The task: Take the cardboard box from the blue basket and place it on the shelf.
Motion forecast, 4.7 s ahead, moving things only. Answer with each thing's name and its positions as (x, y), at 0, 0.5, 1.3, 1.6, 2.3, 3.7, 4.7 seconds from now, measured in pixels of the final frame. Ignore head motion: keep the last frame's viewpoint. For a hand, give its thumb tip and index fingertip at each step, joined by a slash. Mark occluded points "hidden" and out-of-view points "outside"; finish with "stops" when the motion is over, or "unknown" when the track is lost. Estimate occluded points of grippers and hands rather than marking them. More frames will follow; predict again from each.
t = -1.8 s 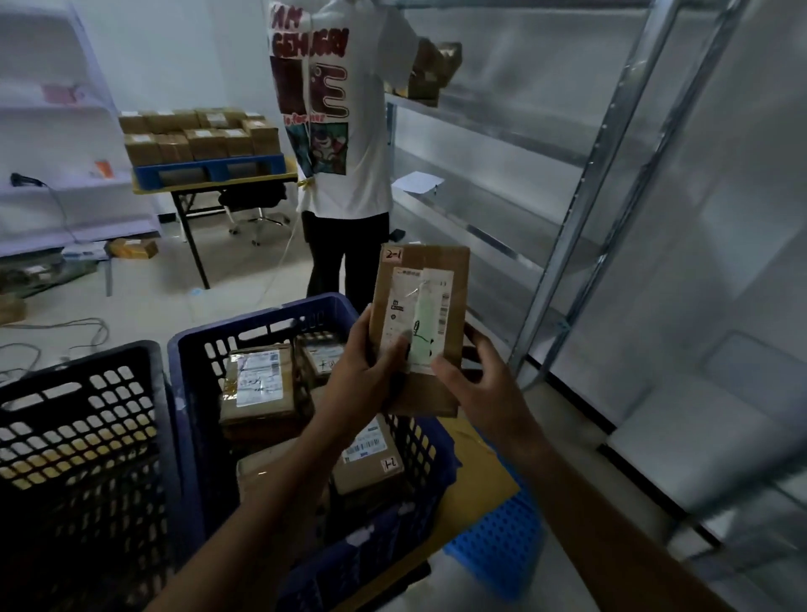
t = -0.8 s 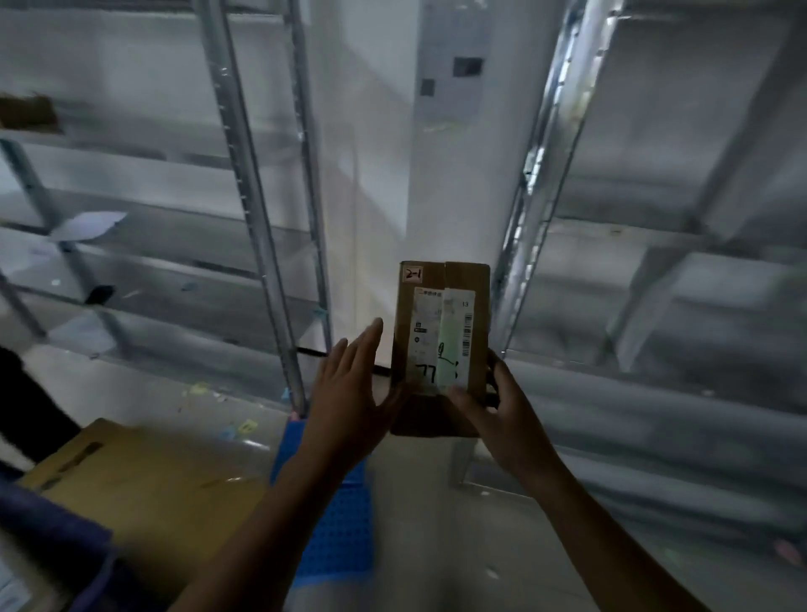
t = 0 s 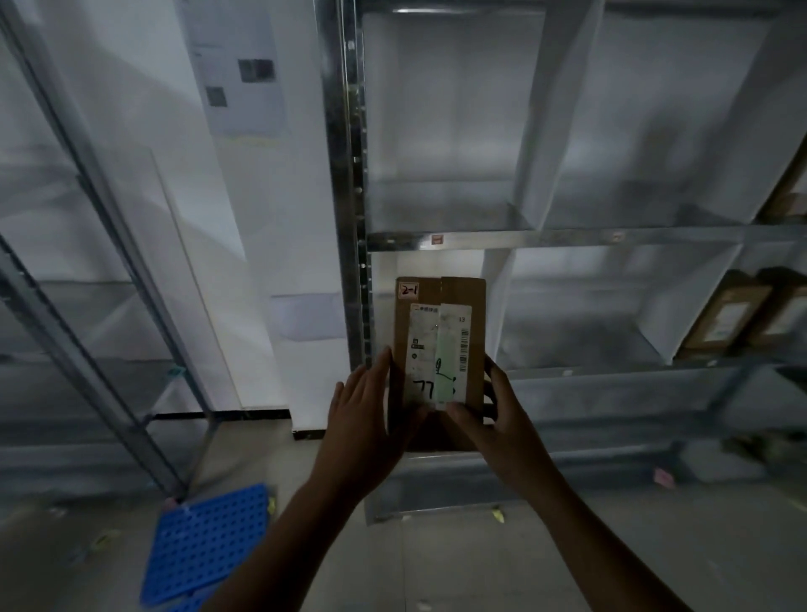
cardboard box with green-striped label marked 77: (438, 361) (422, 379) (414, 321) (403, 324) stops
left hand: (426, 412)/(392, 348) (420, 418)/(404, 372) (407, 342)/(393, 323) (392, 349)/(383, 342) (389, 409)/(370, 393) unknown
right hand: (443, 405)/(472, 351) (435, 424)/(457, 380) (419, 352)/(431, 323) (411, 355)/(423, 323) (409, 393)/(410, 371) unknown

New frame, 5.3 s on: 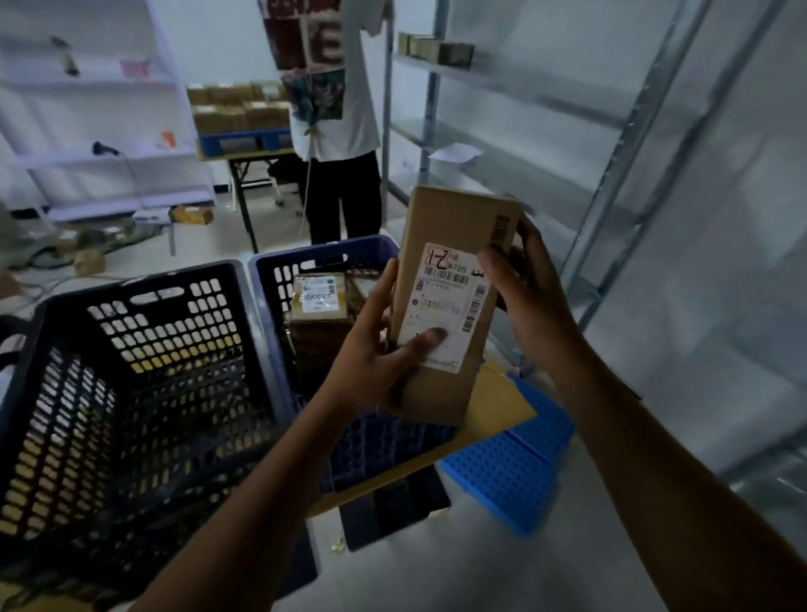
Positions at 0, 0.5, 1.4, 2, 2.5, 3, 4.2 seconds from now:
long cardboard box marked 1-2 and X: (450, 305) (764, 510) outside outside hidden hidden hidden
left hand: (433, 335)/(397, 261) (787, 546)/(723, 433) outside outside unknown
right hand: (485, 254)/(502, 212) outside outside outside unknown

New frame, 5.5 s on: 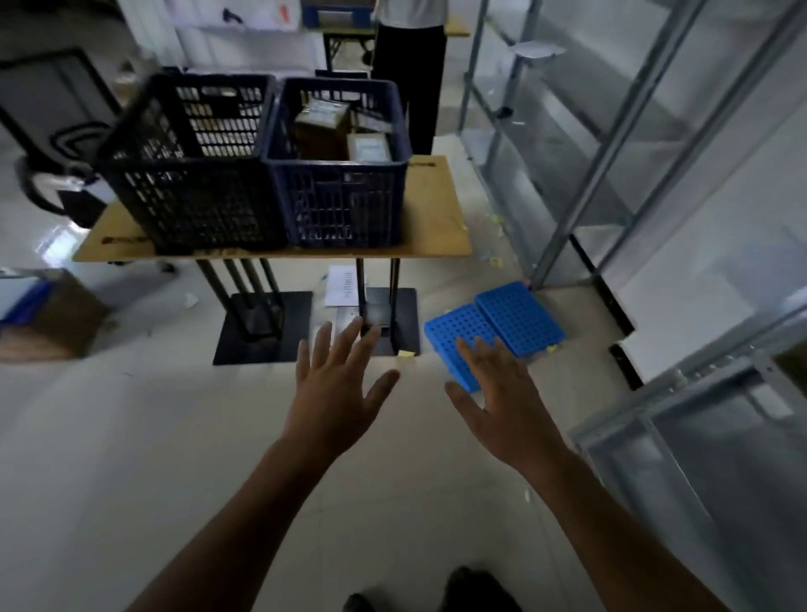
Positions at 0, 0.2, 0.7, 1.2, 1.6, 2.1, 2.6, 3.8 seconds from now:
cardboard box marked 0555: (368, 149) (368, 149) (368, 149) (368, 149) (370, 156) (372, 166) (362, 106) (366, 69)
left hand: (389, 366)/(369, 317) (361, 303)/(340, 267) (347, 172)/(325, 153) (351, 136)/(334, 123) (373, 148)/(354, 148) (372, 159)/(353, 155) (361, 101)/(347, 88) (335, 45)/(332, 42)
right hand: (447, 373)/(459, 328) (413, 302)/(423, 269) (390, 169)/(395, 153) (381, 148)/(392, 131) (379, 140)/(398, 123) (382, 148)/(400, 126) (376, 115)/(395, 110) (401, 60)/(405, 49)

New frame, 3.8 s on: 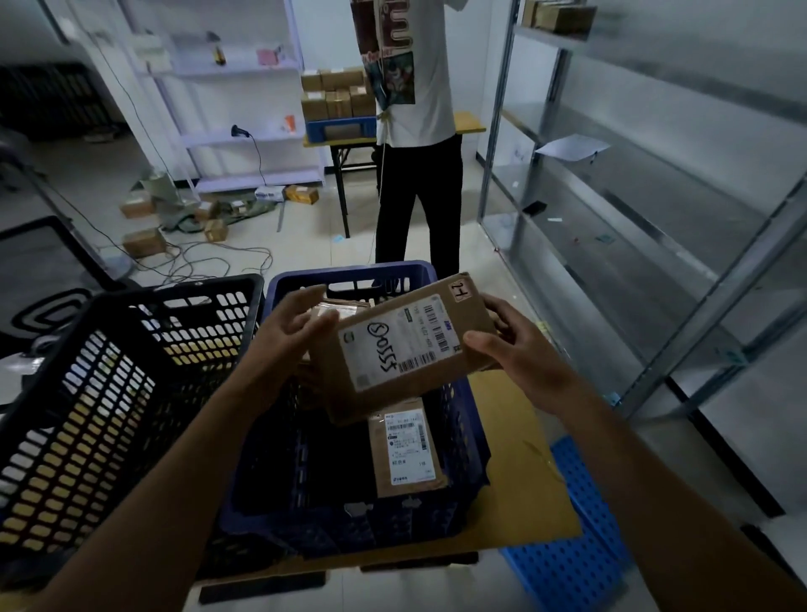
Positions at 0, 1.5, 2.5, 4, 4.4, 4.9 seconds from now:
cardboard box marked 0555: (401, 346) outside hidden outside outside outside
left hand: (345, 321)/(339, 294) outside unknown

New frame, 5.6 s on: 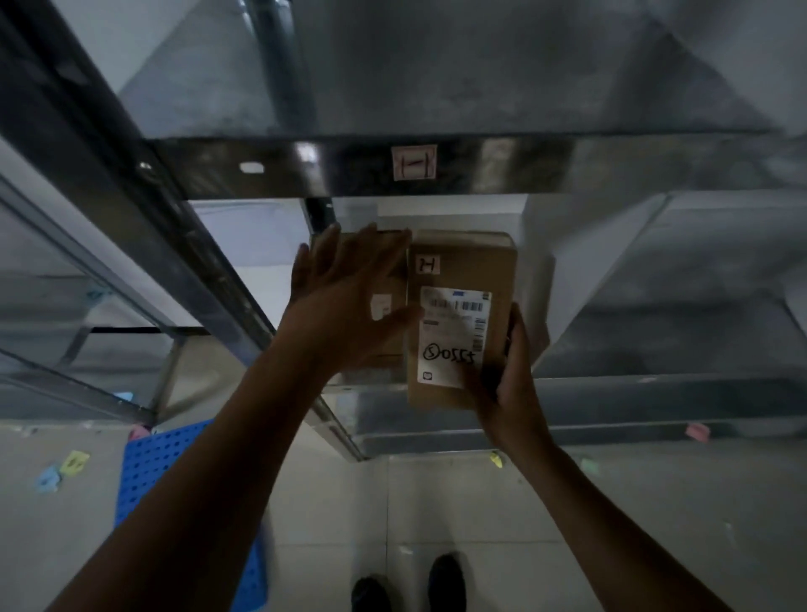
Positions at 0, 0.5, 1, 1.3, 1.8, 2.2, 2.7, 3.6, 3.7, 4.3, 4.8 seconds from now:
cardboard box marked 0555: (459, 318) (456, 297) stops
left hand: (411, 314)/(395, 235) (401, 324)/(395, 241) (402, 318)/(388, 233) (404, 313)/(391, 235) (408, 322)/(387, 239) (369, 448)/(318, 391) outside unknown
right hand: (457, 356)/(497, 303) (441, 312)/(509, 239) (440, 290)/(461, 251) (437, 296)/(457, 249) (443, 304)/(452, 249) (424, 393)/(407, 327) outside unknown

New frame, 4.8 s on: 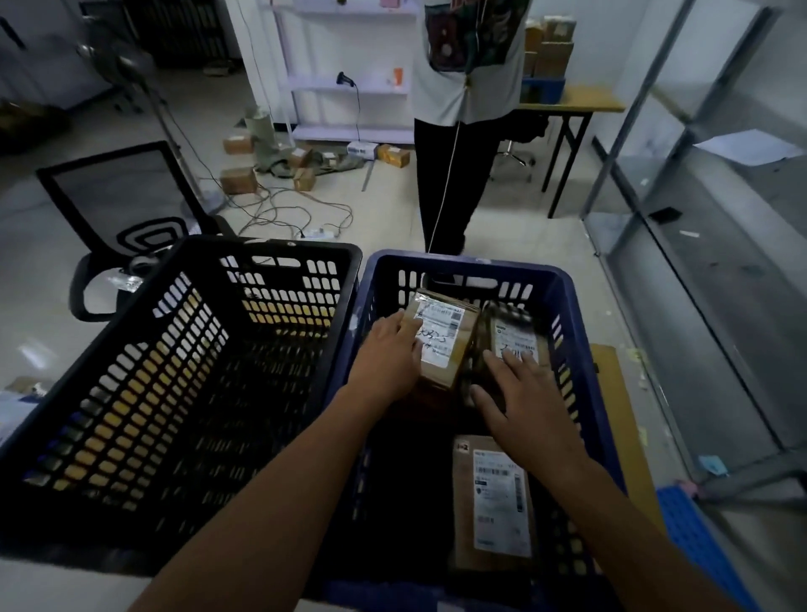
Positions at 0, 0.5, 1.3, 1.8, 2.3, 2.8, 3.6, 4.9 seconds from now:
yellow-taped cardboard box marked 0325: (438, 338) (437, 341) (432, 392) outside hidden hidden hidden hidden
left hand: (419, 342)/(418, 317) (424, 354)/(399, 323) (409, 441)/(380, 365) outside/(407, 590) unknown
right hand: (475, 382)/(487, 345) (454, 372)/(474, 348) (443, 447)/(487, 396) outside unknown

